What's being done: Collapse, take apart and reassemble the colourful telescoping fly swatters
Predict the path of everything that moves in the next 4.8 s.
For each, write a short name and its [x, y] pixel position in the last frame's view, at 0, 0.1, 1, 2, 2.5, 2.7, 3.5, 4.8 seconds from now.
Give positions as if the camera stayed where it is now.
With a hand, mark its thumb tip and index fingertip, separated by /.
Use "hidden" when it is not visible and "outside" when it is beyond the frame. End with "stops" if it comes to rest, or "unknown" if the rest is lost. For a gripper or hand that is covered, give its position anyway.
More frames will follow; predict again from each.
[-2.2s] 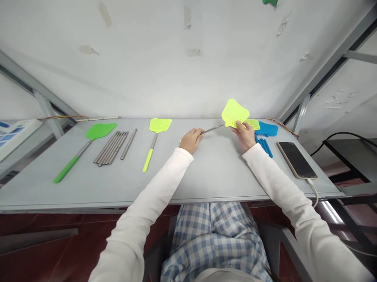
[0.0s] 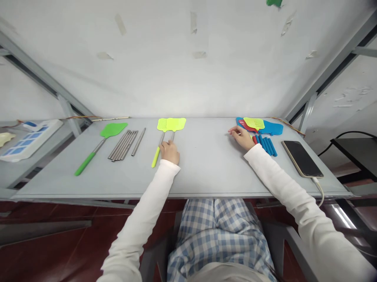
yellow swatter head: [254, 123] [254, 123] [254, 123] [254, 123] [254, 123] [254, 123] [254, 123] [238, 120]
telescoping metal rod: [139, 142] [139, 142] [145, 138] [205, 134] [205, 133] [205, 133] [205, 133] [221, 135]
yellow handle grip: [252, 138] [250, 138] [237, 143] [229, 137] [230, 134] [230, 134] [226, 138] [205, 140]
left hand: [174, 152]/[173, 142] [175, 151]/[174, 143] [147, 143]/[144, 138] [208, 135]/[205, 133] [208, 134]/[205, 132] [207, 134]/[204, 132] [219, 136]/[218, 134] [212, 141]/[212, 140]
right hand: [233, 131]/[229, 132] [234, 131]/[230, 132] [234, 142]/[235, 134] [230, 137]/[231, 137] [232, 134]/[231, 135] [231, 135]/[229, 134] [224, 138]/[223, 136] [249, 117]/[244, 123]

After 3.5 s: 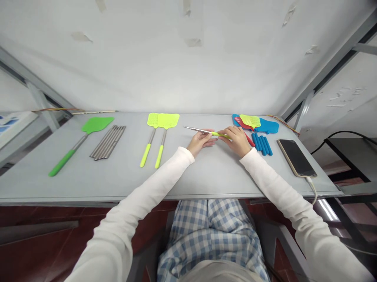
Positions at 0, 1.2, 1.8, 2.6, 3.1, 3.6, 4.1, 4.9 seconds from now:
yellow swatter head: [250, 121] [234, 117] [237, 118] [236, 119] [202, 118] [186, 122] [174, 117] [174, 118]
telescoping metal rod: [199, 130] [216, 133] [213, 129] [212, 132] [191, 139] [179, 136] [172, 132] [171, 134]
yellow handle grip: [221, 136] [199, 138] [197, 136] [188, 145] [183, 151] [174, 147] [172, 148] [167, 150]
red handle grip: [250, 141] [250, 141] [250, 141] [250, 141] [250, 141] [250, 141] [244, 139] [237, 137]
left hand: [214, 134]/[212, 132] [206, 139]/[206, 138] [203, 135]/[202, 136] [204, 136]/[206, 137] [186, 153]/[187, 142] [176, 156]/[177, 141] [173, 145]/[175, 142] [130, 143]/[125, 140]
right hand: [218, 136]/[218, 134] [245, 115]/[240, 120] [232, 124]/[231, 119] [227, 127]/[227, 124] [227, 129]/[227, 128] [230, 132]/[226, 131] [240, 131]/[237, 130] [235, 135]/[236, 132]

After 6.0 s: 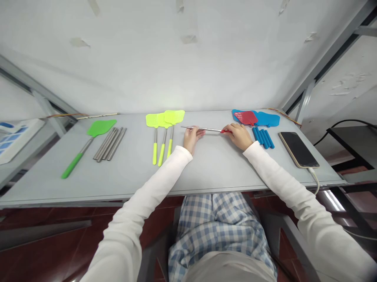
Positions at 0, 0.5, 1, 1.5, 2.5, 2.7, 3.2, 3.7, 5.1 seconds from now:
red swatter head: [246, 118] [246, 118] [246, 118] [246, 118] [246, 118] [244, 117] [239, 113] [239, 110] [237, 110]
telescoping metal rod: [201, 129] [202, 130] [201, 128] [201, 128] [195, 126] [191, 120] [214, 122] [216, 128] [213, 128]
red handle grip: [226, 132] [227, 132] [227, 130] [227, 130] [218, 137] [205, 143] [202, 135] [203, 136] hidden
left hand: [199, 127]/[197, 128] [198, 128]/[196, 128] [198, 127]/[196, 127] [199, 128]/[196, 127] [211, 131]/[209, 132] [201, 127]/[201, 131] [209, 134]/[210, 133] [208, 137]/[207, 137] [205, 136]/[206, 133]
right hand: [225, 132]/[223, 132] [224, 132]/[223, 133] [223, 131]/[223, 131] [225, 129]/[222, 130] [223, 129]/[221, 126] [237, 125]/[241, 116] [247, 114]/[245, 112] [233, 122]/[239, 119] [230, 124]/[228, 125]

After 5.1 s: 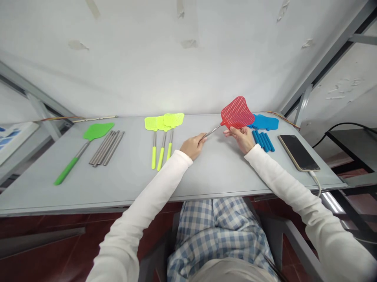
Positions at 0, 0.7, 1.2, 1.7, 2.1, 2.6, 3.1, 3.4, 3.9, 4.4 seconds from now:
red swatter head: [237, 113] [240, 114] [235, 129] [235, 130] [224, 104] [183, 119] [180, 120] stops
telescoping metal rod: [213, 131] [212, 131] [209, 137] [210, 138] [204, 127] [184, 134] stops
red handle grip: hidden [195, 139] [195, 138] [194, 138] [194, 137] [188, 145] [182, 153] stops
telescoping metal rod: hidden hidden hidden hidden hidden hidden hidden hidden [126, 142] [203, 130]
blue handle grip: hidden hidden hidden hidden hidden hidden hidden [242, 134] [237, 134] [232, 135]
left hand: [204, 139]/[206, 136] [204, 137]/[206, 137] [201, 141]/[203, 137] [203, 143]/[205, 138] [201, 134]/[201, 131] [186, 144]/[185, 136] [168, 142]/[165, 135] [116, 153]/[108, 146] [130, 150]/[127, 149] [212, 131]/[207, 130]
right hand: [230, 127]/[228, 128] [233, 127]/[230, 123] [234, 128]/[233, 126] [232, 130]/[232, 128] [248, 115]/[243, 113] [241, 127]/[238, 126] [244, 133]/[242, 131] [238, 134]/[236, 129] [235, 137]/[238, 135] [229, 135]/[228, 135]

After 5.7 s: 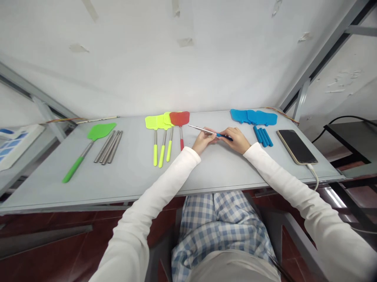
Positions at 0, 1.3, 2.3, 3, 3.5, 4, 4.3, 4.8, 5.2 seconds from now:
blue swatter head: [239, 115] [236, 117] [234, 108] [240, 111] [242, 108] [244, 110] [244, 111] [241, 113] [232, 84]
telescoping metal rod: [202, 129] [199, 115] [219, 125] [218, 127] [219, 126] [219, 127] [219, 128] [218, 130] [211, 119]
blue handle grip: [224, 137] [197, 143] [188, 139] [189, 141] hidden hidden hidden hidden [201, 130]
left hand: [217, 133]/[213, 132] [198, 119]/[200, 122] [208, 133]/[212, 126] [208, 134]/[212, 128] [210, 134]/[213, 127] [209, 135]/[214, 129] [209, 134]/[214, 129] [209, 135]/[214, 130] [208, 126]/[210, 122]
right hand: [220, 137]/[220, 137] [236, 125]/[236, 119] [234, 120]/[239, 121] [232, 120]/[236, 119] [231, 121]/[235, 120] [230, 122]/[233, 122] [230, 124]/[232, 124] [228, 126]/[229, 127] [230, 121]/[226, 122]

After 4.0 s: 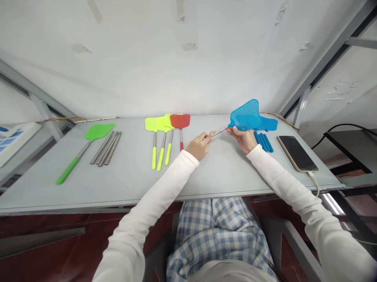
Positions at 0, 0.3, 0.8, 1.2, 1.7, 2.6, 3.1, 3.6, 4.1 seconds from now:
blue swatter head: [245, 115] [245, 116] [242, 119] [234, 89] [197, 118] [191, 120] stops
telescoping metal rod: [220, 132] [219, 133] [218, 134] [212, 123] [198, 132] [191, 136] stops
blue handle grip: hidden hidden hidden [203, 135] [198, 142] [190, 154] stops
telescoping metal rod: hidden hidden hidden hidden hidden [117, 142] [148, 128] [207, 133] [205, 132]
left hand: [209, 139]/[214, 132] [209, 138]/[214, 133] [210, 139]/[214, 134] [209, 130]/[211, 126] [200, 144]/[196, 132] [128, 147]/[125, 140] [150, 138]/[148, 133] [209, 132]/[205, 130] [209, 132]/[204, 131]
right hand: [231, 127]/[233, 126] [231, 129]/[233, 128] [229, 131]/[229, 131] [231, 126]/[227, 126] [225, 133]/[226, 134] [243, 133]/[242, 131] [231, 138]/[230, 132] [231, 136]/[228, 134] [231, 135]/[227, 134]

